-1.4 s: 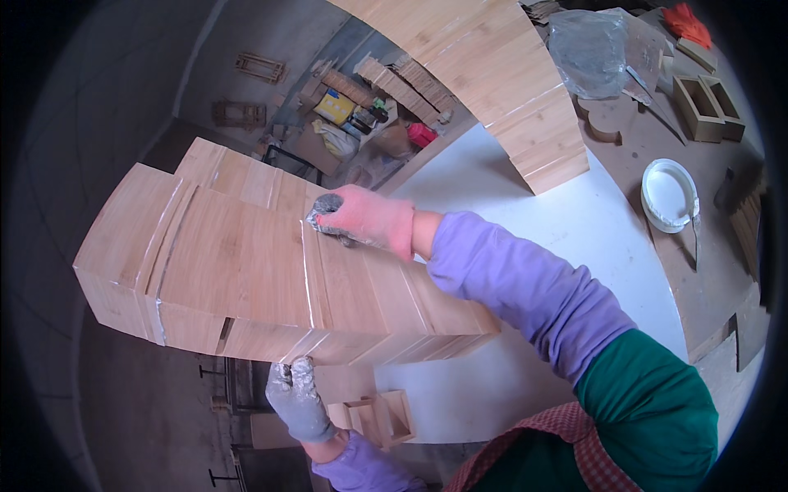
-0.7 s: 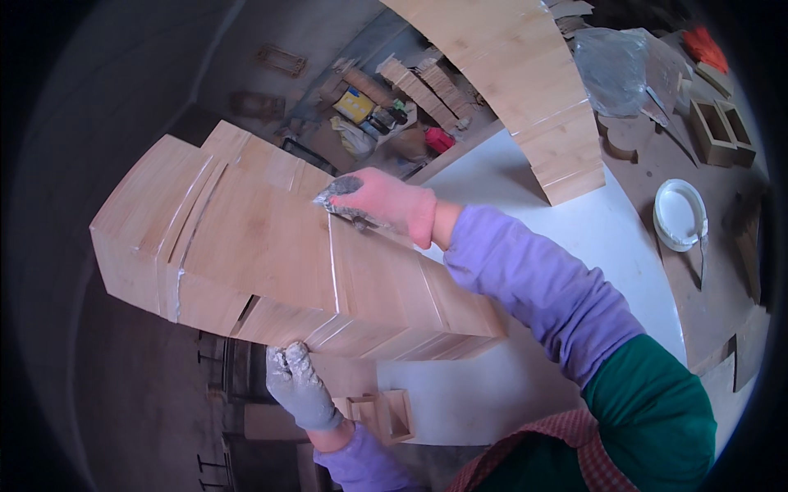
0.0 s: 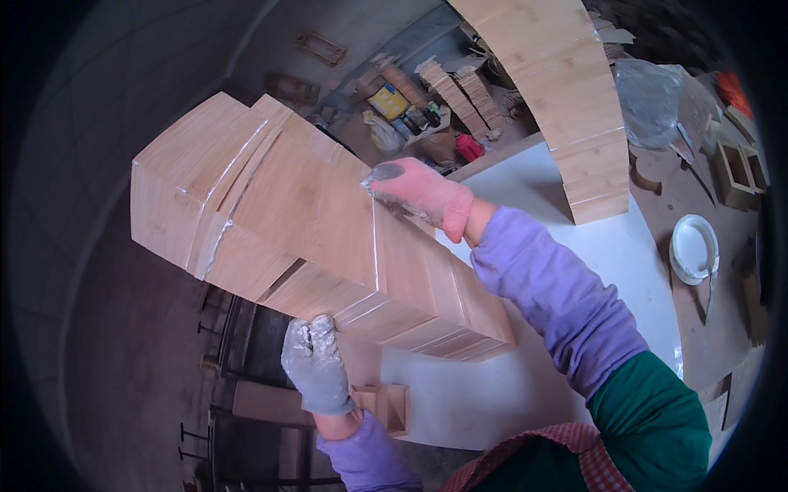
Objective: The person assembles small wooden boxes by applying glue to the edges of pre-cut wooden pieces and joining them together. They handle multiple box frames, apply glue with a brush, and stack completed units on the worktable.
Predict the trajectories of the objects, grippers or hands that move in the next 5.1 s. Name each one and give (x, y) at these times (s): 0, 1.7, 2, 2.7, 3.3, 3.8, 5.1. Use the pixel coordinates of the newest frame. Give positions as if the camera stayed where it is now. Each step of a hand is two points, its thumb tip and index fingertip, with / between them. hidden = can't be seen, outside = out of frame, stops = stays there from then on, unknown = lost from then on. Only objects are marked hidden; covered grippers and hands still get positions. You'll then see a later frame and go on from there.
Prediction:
tall stack of glued bamboo boxes: (318, 246) (323, 244) (322, 244) (321, 242) (317, 247) (315, 255) (484, 192)
left hand: (321, 319)/(324, 325) (216, 267)/(230, 283) (217, 268)/(230, 279) (207, 267)/(221, 271) (202, 260)/(213, 260) (207, 262)/(214, 250) (521, 367)/(489, 348)
right hand: (366, 189)/(367, 195) (284, 131)/(295, 137) (284, 130)/(295, 138) (275, 123)/(284, 133) (270, 117)/(273, 127) (278, 116)/(280, 125) (523, 277)/(517, 266)

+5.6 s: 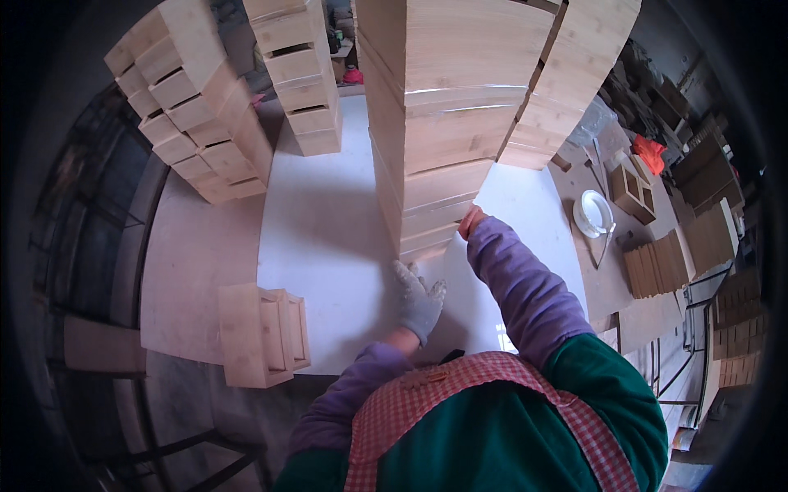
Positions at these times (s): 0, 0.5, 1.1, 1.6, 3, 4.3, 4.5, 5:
tall stack of glued bamboo boxes: (446, 123) (448, 124) (500, 127) (533, 129) (392, 97) (372, 84) stops
left hand: (438, 286)/(392, 262) (436, 288)/(397, 262) (476, 299)/(441, 265) (499, 290)/(466, 251) (414, 234)/(393, 218) (396, 225)/(381, 211) (393, 225)/(379, 212) (396, 237)/(382, 224)
right hand: (440, 201)/(436, 190) (445, 200)/(442, 190) (479, 183)/(474, 173) (509, 182)/(501, 173) (469, 246)/(480, 223) (456, 239)/(466, 222) (453, 240)/(463, 222) (460, 244)/(468, 223)

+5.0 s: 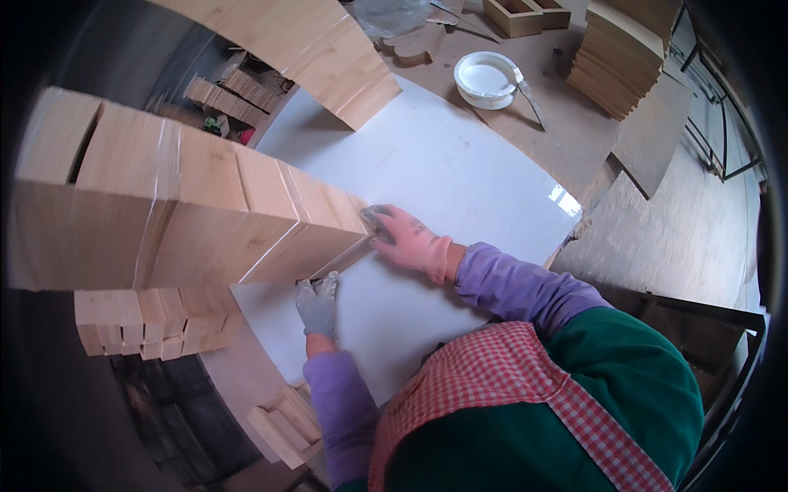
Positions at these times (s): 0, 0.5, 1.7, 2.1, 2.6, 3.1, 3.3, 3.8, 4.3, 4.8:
tall stack of glued bamboo boxes: (197, 215) (215, 197) (255, 171) (177, 192) (147, 204) (153, 206) (160, 203) (167, 198) (147, 211) (149, 211)
left hand: (333, 276)/(318, 274) (338, 267)/(322, 268) (286, 268)/(264, 257) (262, 272)/(256, 267) (246, 284)/(243, 282) (260, 280)/(248, 271) (268, 275)/(249, 262) (273, 275)/(250, 262) (266, 274)/(256, 268) (273, 276)/(257, 271)
right hand: (376, 244)/(373, 215) (383, 235)/(379, 216) (369, 212)/(355, 171) (327, 219)/(321, 183) (306, 234)/(302, 205) (323, 237)/(322, 192) (324, 241)/(320, 197) (328, 237)/(323, 204) (318, 245)/(317, 205) (323, 243)/(320, 206)

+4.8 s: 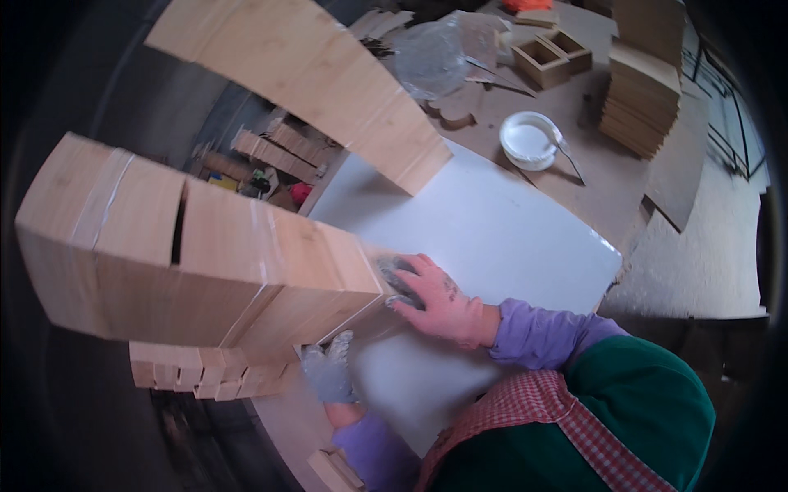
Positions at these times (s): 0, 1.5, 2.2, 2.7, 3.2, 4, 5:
tall stack of glued bamboo boxes: (222, 271) (207, 258) (208, 279) (206, 280) (204, 275) (221, 270) (265, 223)
left hand: (343, 334)/(327, 328) (247, 328)/(243, 316) (275, 311)/(259, 304) (272, 313)/(244, 298) (279, 308)/(249, 297) (125, 320)/(119, 300) (464, 298)/(435, 301)
right hand: (395, 308)/(391, 274) (308, 291)/(303, 248) (333, 268)/(317, 226) (340, 258)/(329, 224) (340, 263)/(326, 224) (192, 252)/(167, 179) (435, 277)/(418, 250)

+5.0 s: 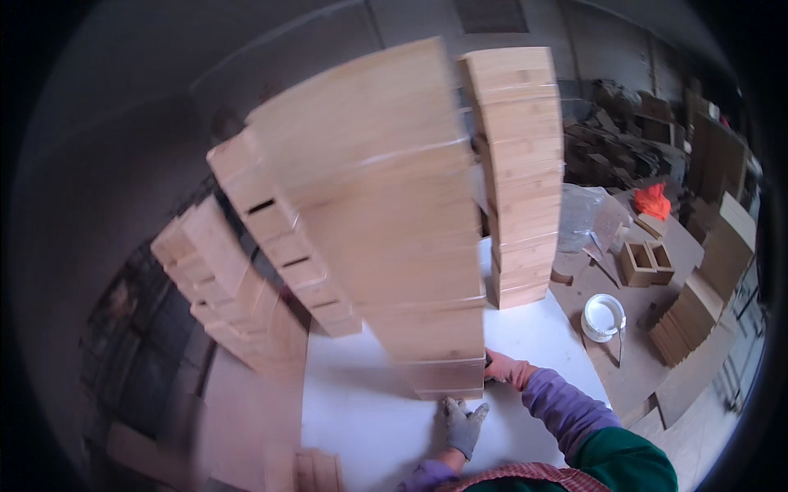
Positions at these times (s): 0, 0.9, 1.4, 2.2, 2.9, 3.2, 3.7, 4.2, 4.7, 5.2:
tall stack of glued bamboo boxes: (400, 246) (398, 239) (374, 245) (369, 269) (369, 269) (369, 269) (369, 269) (369, 269) hidden hidden
small wooden organizer box frame: (308, 471) (308, 471) (308, 471) (308, 471) (416, 446) (543, 415) outside outside hidden hidden
left hand: (482, 405)/(457, 395) (419, 358)/(401, 353) (389, 338)/(377, 334) outside (436, 475)/(432, 460) (562, 426)/(561, 419) (497, 477)/(485, 458) unknown
right hand: (471, 377)/(469, 350) (421, 350)/(430, 331) (397, 333)/(408, 318) (414, 361)/(417, 346) (512, 390)/(500, 370) (580, 397)/(564, 376) (475, 485)/(445, 471) unknown

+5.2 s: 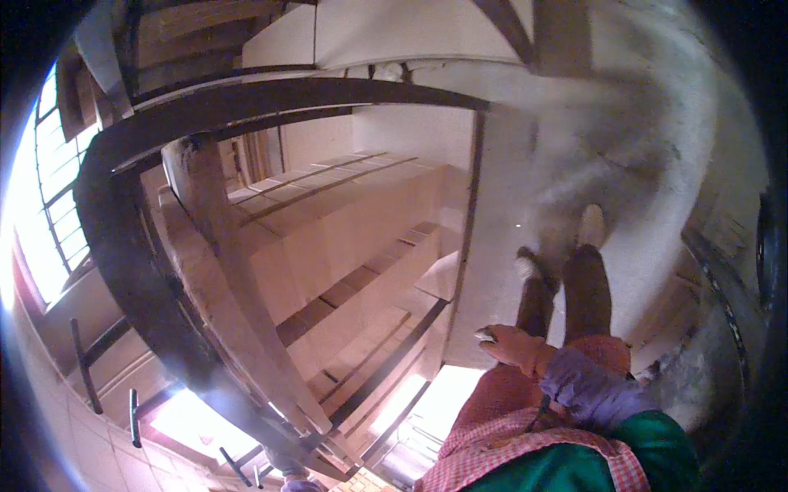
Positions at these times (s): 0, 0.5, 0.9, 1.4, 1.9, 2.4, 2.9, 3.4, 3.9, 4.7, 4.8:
metal T-handle press screw: (98, 348) (98, 348) (98, 348) (98, 348) (98, 348) (98, 348) (98, 348) (106, 343) (107, 325) (99, 345) (99, 351)
left hand: (283, 435)/(274, 428) (278, 446)/(271, 443) (281, 447)/(276, 445) (274, 455)/(272, 449) (278, 457)/(269, 448) (270, 451)/(262, 443) (295, 425)/(299, 421) (296, 431)/(295, 427) (284, 429)/(277, 423) (226, 338)/(220, 315) (239, 323)/(233, 302)
right hand: (481, 349)/(483, 342) (486, 336)/(483, 323) (490, 332)/(487, 316) (494, 349)/(492, 335) (488, 370)/(488, 356) (487, 360)/(492, 346) (371, 390)/(356, 358) (95, 344)/(87, 353) (92, 337)/(93, 327) (81, 354)/(71, 337) (83, 362)/(70, 341)

